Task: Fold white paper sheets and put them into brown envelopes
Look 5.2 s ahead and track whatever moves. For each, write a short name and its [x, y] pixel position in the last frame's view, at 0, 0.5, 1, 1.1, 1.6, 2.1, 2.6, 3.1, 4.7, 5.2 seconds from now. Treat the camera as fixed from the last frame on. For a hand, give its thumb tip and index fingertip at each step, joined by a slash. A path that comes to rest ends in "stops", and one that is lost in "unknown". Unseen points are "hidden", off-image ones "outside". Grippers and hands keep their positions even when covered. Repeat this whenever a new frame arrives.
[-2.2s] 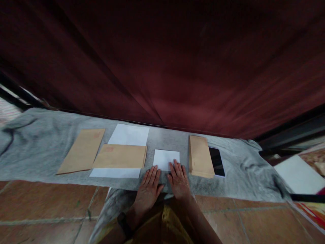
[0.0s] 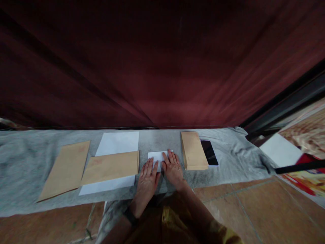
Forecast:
brown envelope with red stamp: [111, 167] [111, 167] [111, 167] [111, 167] [111, 167] [111, 167] [127, 167] [130, 173] [135, 172] [135, 172]
left hand: [157, 173]/[158, 163] [159, 172]/[157, 161] [161, 187]/[156, 173] [161, 187]/[156, 173] [142, 174]/[139, 163] [137, 171]/[138, 167] [149, 179]/[153, 175] [149, 185]/[143, 161] [151, 180]/[154, 161] [150, 182]/[156, 162]
right hand: [163, 163]/[164, 154] [164, 163]/[166, 153] [164, 164]/[166, 154] [163, 165]/[166, 154] [162, 165]/[166, 154] [162, 165]/[166, 154] [152, 164]/[148, 165] [156, 171]/[151, 171] [156, 172]/[150, 167] unknown

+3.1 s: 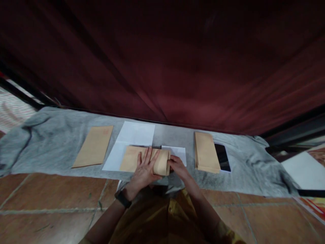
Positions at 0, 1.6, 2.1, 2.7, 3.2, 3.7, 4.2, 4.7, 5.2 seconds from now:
brown envelope with red stamp: [145, 160] [150, 160] [150, 160] [153, 163] [156, 167] [147, 161] [148, 156] [144, 156] [140, 155]
left hand: [160, 174]/[158, 152] [163, 170]/[168, 153] [162, 172]/[170, 155] [162, 177]/[173, 160] [157, 179]/[168, 161] [152, 172]/[159, 152] [150, 165]/[157, 145] [147, 166]/[152, 145] [142, 164]/[147, 145]

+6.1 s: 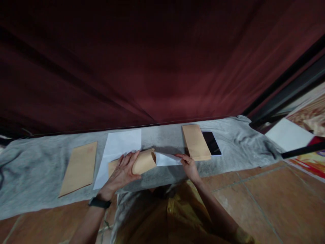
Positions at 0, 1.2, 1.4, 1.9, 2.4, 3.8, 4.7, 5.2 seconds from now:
folded white paper sheet: [168, 159] [168, 156] [167, 157] [165, 158] [162, 155] [168, 156] hidden hidden
brown envelope with red stamp: [133, 164] [135, 163] [136, 163] [139, 163] [142, 162] [152, 148] [155, 147] [155, 149]
left hand: [138, 174]/[139, 152] [140, 174]/[141, 151] [141, 174]/[142, 151] [143, 174]/[146, 151] [145, 173]/[148, 150] [147, 165]/[151, 149] [153, 166]/[153, 156] [152, 168]/[153, 159]
right hand: [180, 160]/[176, 157] [179, 158]/[178, 161] [176, 157]/[175, 160] [172, 156]/[169, 157] [164, 160]/[160, 161] [166, 155]/[166, 156] [160, 165]/[160, 168] [170, 163]/[165, 161]

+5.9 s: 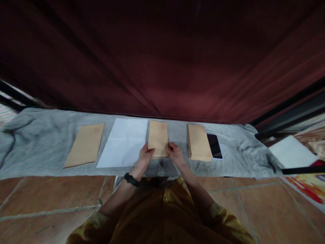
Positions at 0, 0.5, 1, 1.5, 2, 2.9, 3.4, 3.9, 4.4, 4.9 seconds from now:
left hand: [156, 148]/[155, 143] [156, 151]/[154, 147] [154, 153]/[153, 148] [155, 155]/[155, 149] [156, 156]/[154, 149] [162, 161]/[167, 159] [154, 164]/[162, 157] [162, 164]/[168, 159] [167, 150]/[168, 143] [166, 148]/[167, 139]
right hand: [168, 148]/[167, 146] [170, 151]/[169, 149] [169, 152]/[167, 153] [172, 153]/[169, 148] [168, 163]/[165, 159] [172, 159]/[168, 158] [170, 160]/[167, 160] stops

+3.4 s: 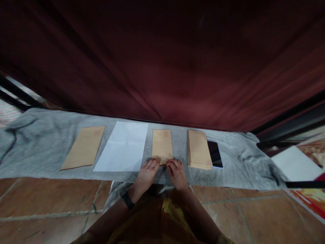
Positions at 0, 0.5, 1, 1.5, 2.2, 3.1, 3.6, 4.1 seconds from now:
left hand: [152, 170]/[160, 163] [160, 171]/[166, 165] [166, 156]/[167, 148] [166, 153]/[167, 144] [158, 170]/[165, 161] [160, 171]/[162, 168] [159, 171]/[161, 169] [157, 169]/[160, 168]
right hand: [168, 166]/[165, 166] [168, 167]/[164, 164] [168, 167]/[164, 164] [167, 167]/[164, 165] [168, 167]/[164, 164] [169, 160]/[165, 158] [160, 148]/[158, 142] [162, 140]/[162, 133]

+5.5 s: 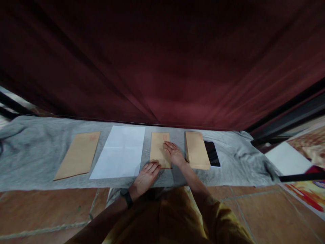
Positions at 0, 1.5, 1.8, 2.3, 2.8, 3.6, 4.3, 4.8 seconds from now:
left hand: [156, 172]/[162, 168] [156, 172]/[162, 168] [156, 172]/[161, 168] [157, 171]/[161, 167] [157, 171]/[161, 167] [163, 164]/[165, 159] [163, 151]/[164, 143] [157, 164]/[159, 158]
right hand: [166, 150]/[162, 145] [167, 149]/[166, 145] [166, 149]/[164, 145] [163, 152]/[160, 147] [167, 159]/[164, 152] [165, 170]/[159, 167] stops

